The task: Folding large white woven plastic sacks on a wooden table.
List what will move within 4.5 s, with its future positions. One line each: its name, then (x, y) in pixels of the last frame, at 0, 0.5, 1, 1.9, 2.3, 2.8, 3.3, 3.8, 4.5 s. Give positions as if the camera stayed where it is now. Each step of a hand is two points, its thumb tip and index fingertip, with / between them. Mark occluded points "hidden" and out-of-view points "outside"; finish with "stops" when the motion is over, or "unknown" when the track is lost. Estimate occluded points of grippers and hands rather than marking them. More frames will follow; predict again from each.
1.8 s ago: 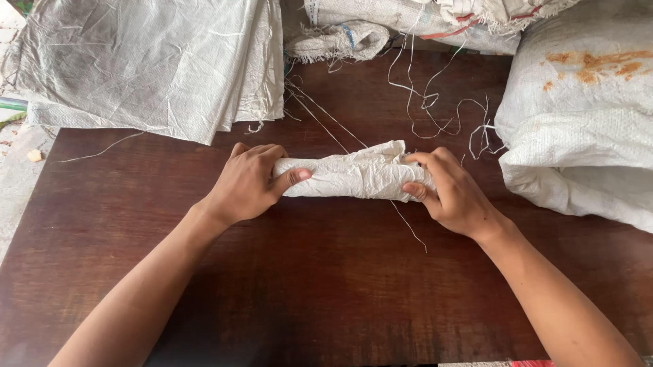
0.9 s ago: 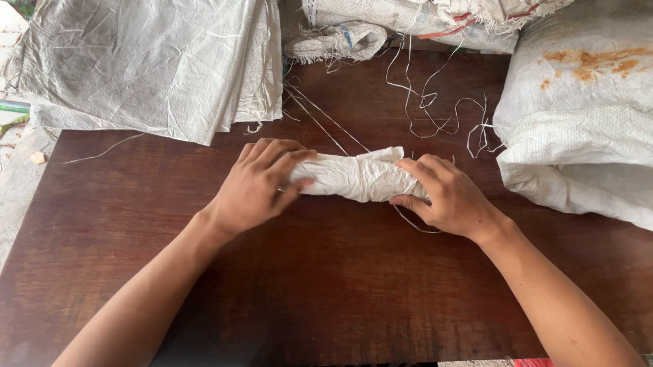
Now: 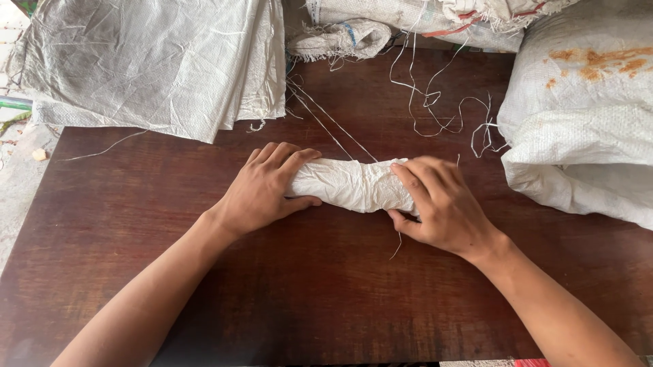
right hand: (386, 216)/(397, 167) (387, 213)/(393, 165) (400, 211)/(387, 167) (414, 204)/(387, 186) (422, 197)/(397, 195) (386, 212)/(395, 191) (383, 207)/(390, 193) stops

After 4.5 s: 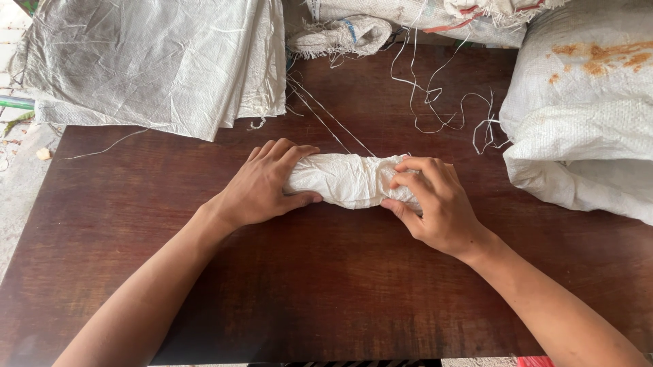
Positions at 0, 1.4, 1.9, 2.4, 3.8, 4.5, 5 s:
rolled white woven sack: (356, 180) (355, 182) (358, 183) (363, 179) (430, 237) outside outside
large rust-stained white sack: (586, 104) (586, 104) (586, 104) (586, 104) (586, 104) outside outside
left hand: (319, 201)/(314, 148) (320, 203)/(313, 148) (319, 204)/(315, 147) (317, 201)/(311, 148) (391, 246)/(403, 186) outside unknown
right hand: (382, 205)/(395, 188) (398, 195)/(404, 195) (396, 205)/(399, 163) (398, 202)/(398, 156) (463, 280)/(463, 209) outside outside

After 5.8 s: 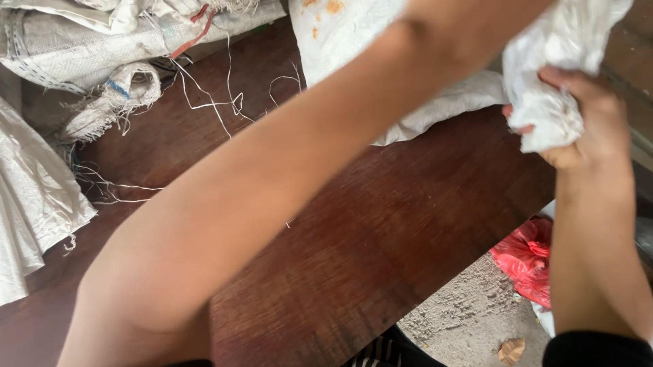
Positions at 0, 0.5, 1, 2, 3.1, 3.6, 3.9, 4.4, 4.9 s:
flat white woven sack: (18, 214) (18, 214) (18, 214) (18, 214) outside outside outside outside (10, 273)
large rust-stained white sack: (398, 51) (424, 34) (434, 31) (252, 101) stops
left hand: (481, 18)/(470, 8) (549, 39)/(551, 27) (503, 51)/(527, 47) (288, 176)/(243, 96) outside outside (22, 274)/(13, 251) (162, 287)/(163, 262) (156, 301)/(159, 281)
right hand: (553, 75)/(542, 71) outside (524, 25)/(524, 9) (427, 103)/(431, 80) (221, 229)/(220, 225) (218, 228)/(217, 223) (219, 227)/(218, 222) (219, 237)/(184, 217) (224, 231)/(207, 232)

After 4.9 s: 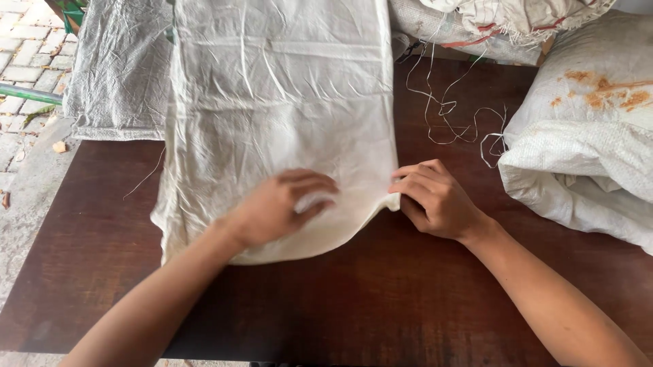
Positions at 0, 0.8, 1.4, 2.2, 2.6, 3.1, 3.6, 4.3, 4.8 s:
flat white woven sack: (281, 122) (307, 155) (310, 163) (289, 71) (294, 91) (310, 160) (317, 169) (377, 151) (383, 150)
left hand: (333, 214)/(341, 200) (263, 158)/(267, 147) (257, 146)/(261, 138) (142, 88)/(203, 91) (212, 121)/(207, 121) (200, 101)/(182, 124) (203, 110)/(194, 144) (314, 170)/(298, 125) (333, 186)/(333, 146)
right hand: (400, 198)/(393, 191) (415, 185)/(419, 171) (429, 225)/(411, 213) (413, 42)/(414, 47) (402, 95)/(414, 77) (433, 208)/(447, 203) (403, 188)/(408, 147) (432, 217)/(452, 232) (425, 220)/(436, 208)

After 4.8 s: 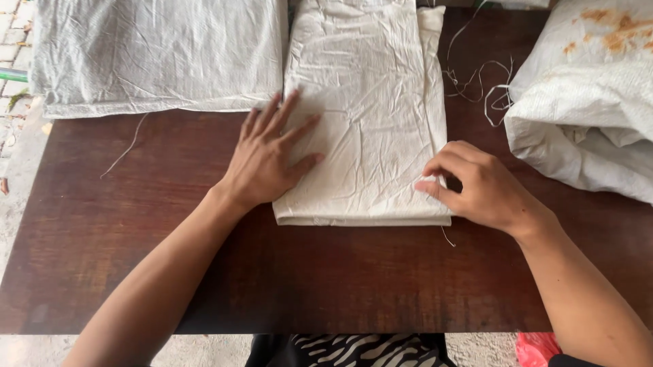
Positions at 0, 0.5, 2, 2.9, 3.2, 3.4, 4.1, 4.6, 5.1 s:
left hand: (320, 160)/(318, 117) (312, 228)/(329, 153) (298, 230)/(333, 188) (294, 179)/(311, 164) (308, 215)/(312, 183) (309, 223)/(313, 187) (301, 211)/(311, 201) (281, 200)/(294, 185) (295, 213)/(295, 187)
right hand: (418, 189)/(429, 176) (410, 217)/(414, 201) (417, 220)/(432, 211) (427, 213)/(427, 193) (427, 205)/(428, 198) (428, 199)/(428, 191) (427, 215)/(428, 206) (426, 215)/(425, 198) (425, 206)/(423, 197)

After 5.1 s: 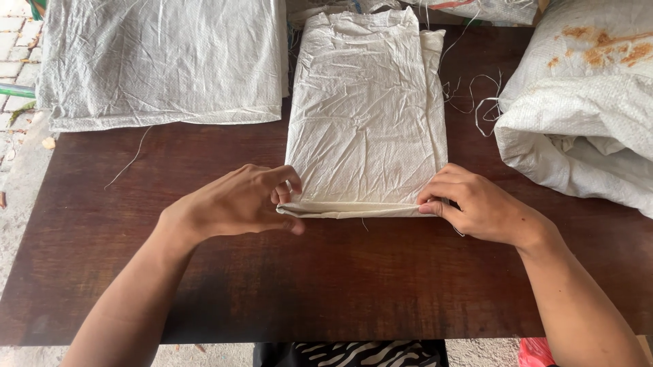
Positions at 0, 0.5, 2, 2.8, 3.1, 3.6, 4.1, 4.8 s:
left hand: (296, 217)/(296, 192) (289, 205)/(290, 203) (342, 221)/(343, 205) (336, 215)/(334, 205) (330, 209)/(334, 202) (335, 221)/(341, 207) (280, 208)/(304, 206) (283, 199)/(286, 200)
right hand: (422, 212)/(420, 203) (421, 211)/(421, 204) (408, 228)/(413, 210) (407, 219)/(407, 212) (407, 213)/(403, 202) (405, 233)/(399, 214) (409, 226)/(399, 214) (411, 226)/(399, 214)

